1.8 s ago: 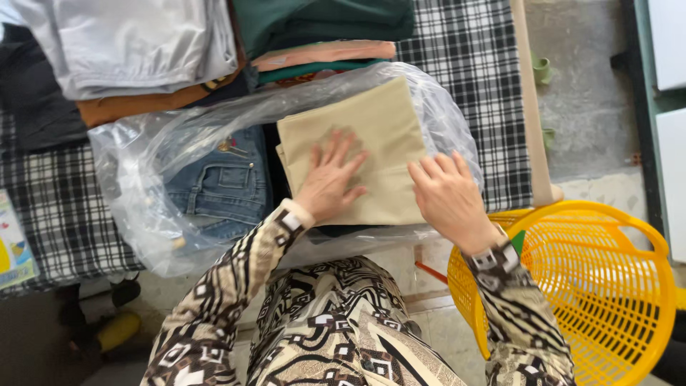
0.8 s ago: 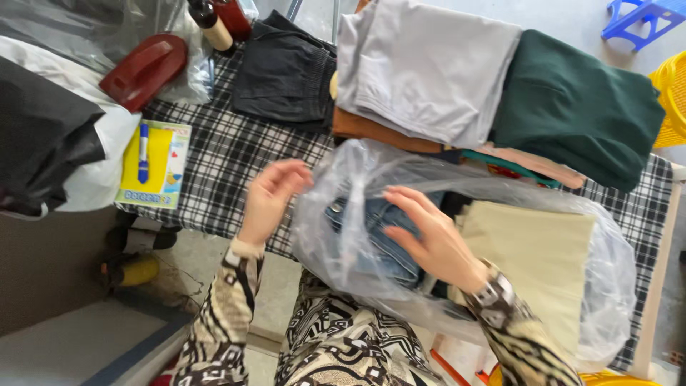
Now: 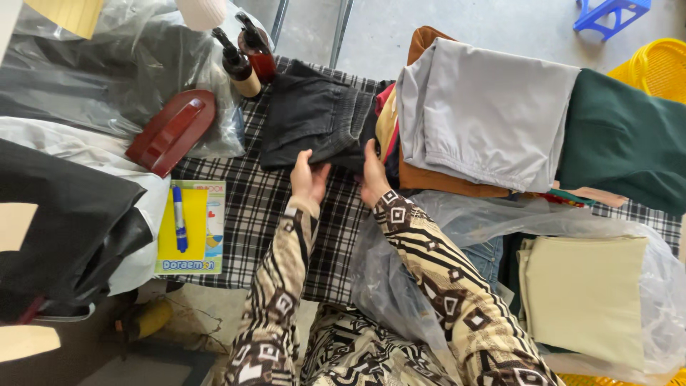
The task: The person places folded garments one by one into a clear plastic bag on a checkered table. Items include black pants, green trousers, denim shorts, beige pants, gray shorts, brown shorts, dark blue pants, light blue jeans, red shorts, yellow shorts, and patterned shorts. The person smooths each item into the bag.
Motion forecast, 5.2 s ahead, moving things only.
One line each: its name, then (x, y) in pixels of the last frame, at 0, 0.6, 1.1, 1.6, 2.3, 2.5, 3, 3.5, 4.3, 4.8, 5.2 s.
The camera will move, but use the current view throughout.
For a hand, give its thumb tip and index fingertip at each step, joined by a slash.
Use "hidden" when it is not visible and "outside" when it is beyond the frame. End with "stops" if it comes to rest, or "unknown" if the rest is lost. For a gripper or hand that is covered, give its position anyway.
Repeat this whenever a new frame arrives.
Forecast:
folded black denim shorts: (319, 118) (316, 161) (431, 240) (523, 306) (538, 281) (539, 282) (511, 276) (511, 296) (518, 315) stops
clear plastic packing bag: (514, 289) (514, 289) (514, 289) (514, 289) (514, 289) (546, 286) (561, 292) (559, 297) (593, 320) (609, 323) (564, 307)
left hand: (308, 150)/(314, 149) (260, 180)/(245, 172) (340, 289)/(321, 229) (471, 304)/(446, 261) (474, 331)/(477, 304) (478, 342)/(473, 332) (445, 354)/(432, 343) (418, 238)/(413, 223) (439, 246)/(434, 239) (483, 344)/(497, 327) (463, 383)/(470, 370)
right hand: (369, 139)/(353, 149) (339, 173)/(359, 165) (510, 306)/(522, 257) (546, 331)/(553, 302) (514, 333)/(527, 301) (519, 337)/(527, 302) (493, 336)/(479, 311) (498, 299)/(496, 264) (450, 303)/(445, 266) (456, 297)/(453, 256) (474, 321)/(466, 282)

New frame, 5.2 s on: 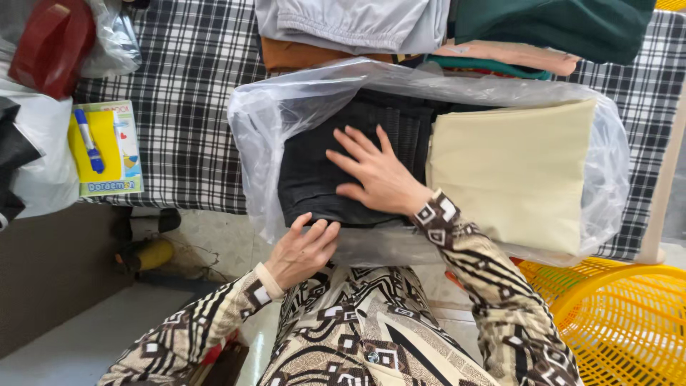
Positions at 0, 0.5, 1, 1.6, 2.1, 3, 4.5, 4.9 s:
clear plastic packing bag: (429, 166) (437, 167) (432, 170) (428, 177) (433, 183) (439, 163) (435, 181) (435, 181)
left hand: (325, 248)/(332, 235) (321, 190)/(278, 141) (260, 129)/(263, 124) (276, 114)/(268, 83) (287, 111)/(295, 111) (315, 225)/(327, 201) (469, 138)/(496, 120) (431, 135)/(440, 113)
right hand: (342, 191)/(330, 152) (367, 134)/(362, 108) (367, 84)/(367, 80) (347, 76)/(353, 73) (322, 121)/(321, 92) (349, 211)/(335, 169) (612, 218)/(664, 191) (516, 134)/(515, 97)

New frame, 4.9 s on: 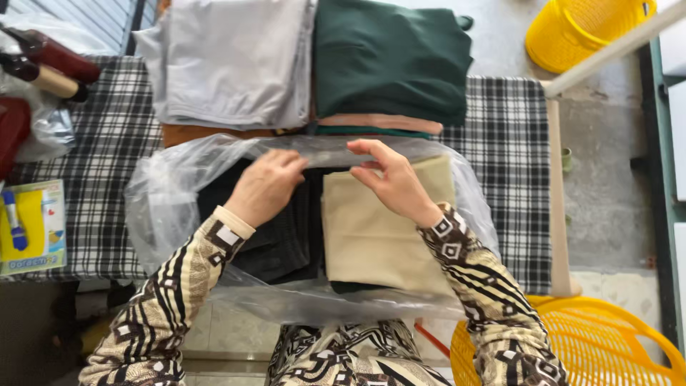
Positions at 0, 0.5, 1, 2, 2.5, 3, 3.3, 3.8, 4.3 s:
folded light gray shorts: (230, 62) (227, 48) (227, 48) (241, 49) (312, 110) (384, 221) (389, 215) (400, 211) (377, 217)
clear plastic packing bag: (313, 227) (313, 227) (313, 227) (313, 227) (313, 227) (313, 227) (313, 227) (313, 227) (284, 217)
left hand: (299, 182)/(302, 163) (235, 130)/(231, 117) (251, 128)/(260, 118) (142, 74)/(199, 87) (223, 140)/(229, 107) (339, 290)/(346, 297) (324, 227)/(319, 209) (351, 252)/(335, 229) (300, 157)/(305, 145)
right hand: (355, 174)/(351, 145) (299, 115)/(315, 98) (267, 98)/(282, 94) (291, 85)/(304, 58) (404, 157)/(426, 107) (464, 210)/(445, 192) (466, 193)/(452, 158) (460, 149)/(441, 110) (417, 169)/(410, 145)

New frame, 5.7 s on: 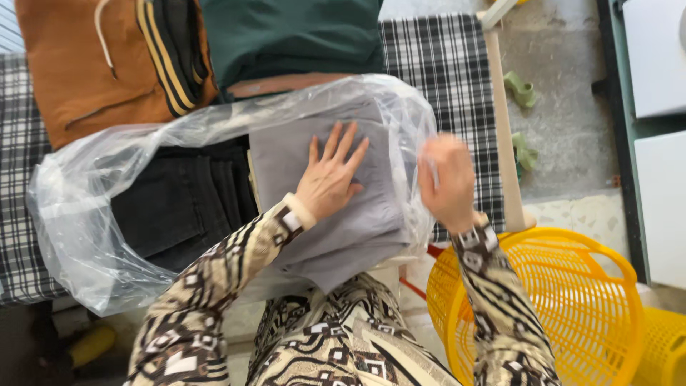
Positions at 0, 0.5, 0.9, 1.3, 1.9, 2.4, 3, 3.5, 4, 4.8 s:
brown shorts with striped waistband: (116, 62) (116, 62) (116, 62) (116, 62) (116, 62) (99, 36) (118, 32) (131, 26) (111, 28) (129, 33)
clear plastic packing bag: (236, 193) (238, 194) (251, 188) (254, 200) (262, 194) stops
left hand: (363, 195)/(367, 144) (356, 240)/(359, 178) (341, 259)/(348, 247) (330, 295)/(327, 291) (165, 184)/(127, 136) (59, 90)/(36, 76) (74, 39)/(88, 44) (71, 29)/(86, 27) (64, 28)/(83, 31) (54, 21)/(83, 28)
right hand: (421, 166)/(425, 154) (412, 253)/(407, 238) (412, 257)/(405, 235) (332, 178)/(321, 126) (288, 166)/(276, 130) (221, 88)/(230, 78) (198, 6)/(205, 37) (195, 44)/(227, 32) (146, 59)/(165, 31) (169, 46)/(196, 16)

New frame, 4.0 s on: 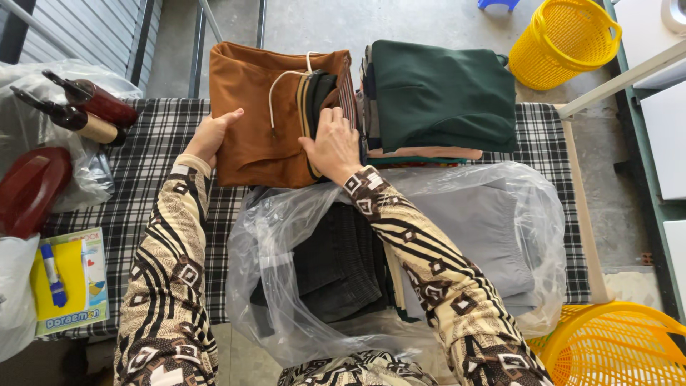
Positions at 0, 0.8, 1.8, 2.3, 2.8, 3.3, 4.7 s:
brown shorts with striped waistband: (281, 115) (290, 117) (503, 296) (495, 262) (493, 267) (491, 268) (475, 279)
clear plastic packing bag: (397, 261) (397, 261) (397, 261) (397, 261) (408, 265) (413, 263) (425, 280)
left hand: (238, 111)/(242, 111) (230, 105)/(240, 107) (422, 271)/(415, 237) (414, 216)/(400, 182) (395, 192)/(410, 173) (419, 188)/(430, 159) (492, 315)/(492, 262)
right hand: (303, 140)/(324, 119) (324, 130)/(350, 108) (573, 306)/(578, 281) (553, 278)/(573, 248) (547, 278)/(566, 251) (486, 292)/(495, 256) (558, 372)/(554, 357)

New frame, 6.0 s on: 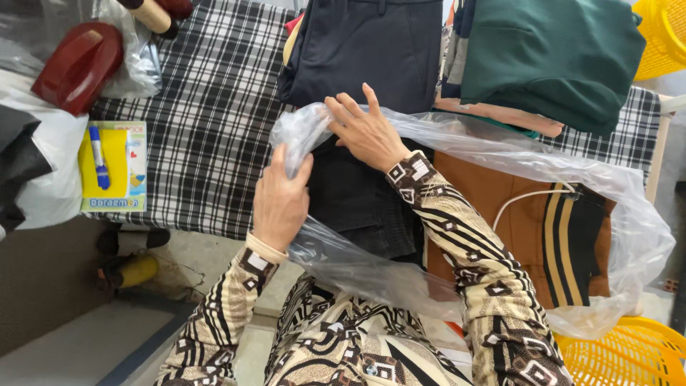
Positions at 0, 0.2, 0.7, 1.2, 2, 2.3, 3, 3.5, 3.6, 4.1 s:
clear plastic packing bag: (461, 214) (469, 222) (459, 220) (445, 217) (465, 216) (502, 219) (472, 223) (468, 227) stops
left hand: (300, 184)/(309, 151) (317, 164)/(290, 125) (318, 156)/(294, 119) (311, 165)/(294, 102) (553, 279)/(597, 218) (414, 183)/(404, 124) (309, 155)/(281, 128) (328, 273)/(339, 222) (330, 226)/(341, 182) (299, 71)/(282, 61)
right hand: (338, 142)/(330, 121) (354, 123)/(345, 117) (379, 147)/(377, 122) (558, 190)/(620, 157) (661, 205)/(679, 193) (474, 199)/(472, 169) (354, 130)/(353, 103) (382, 270)/(377, 237) (375, 268)/(372, 228) (421, 102)/(439, 99)

